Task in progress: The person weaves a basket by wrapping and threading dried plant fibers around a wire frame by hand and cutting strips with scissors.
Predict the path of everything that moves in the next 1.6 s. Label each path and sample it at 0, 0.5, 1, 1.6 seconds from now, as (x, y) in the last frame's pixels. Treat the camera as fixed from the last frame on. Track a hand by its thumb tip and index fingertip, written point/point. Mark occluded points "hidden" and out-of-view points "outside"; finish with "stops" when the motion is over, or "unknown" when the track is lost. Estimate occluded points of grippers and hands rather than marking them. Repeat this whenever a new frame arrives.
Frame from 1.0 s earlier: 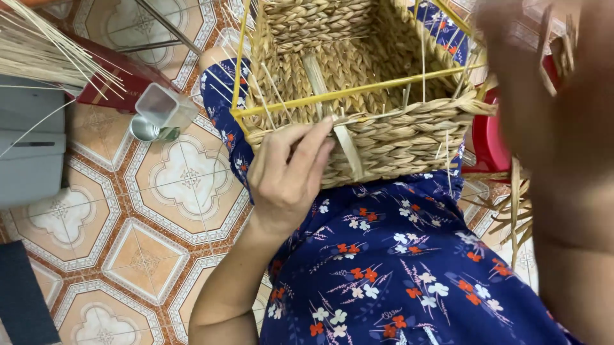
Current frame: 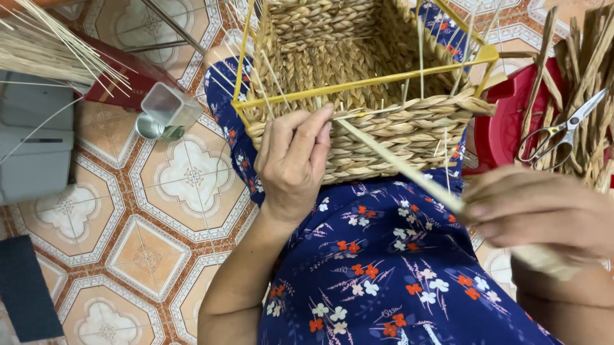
flat dried fiber strip: (441, 196) (432, 67) (300, 52) (343, 146)
left hand: (326, 123)/(326, 105) (333, 131)/(335, 111) (336, 130)/(330, 116) (333, 135)/(316, 130)
right hand: (508, 247)/(483, 226) (506, 144)/(494, 142) (288, 12)/(288, 24) (331, 111)/(330, 114)

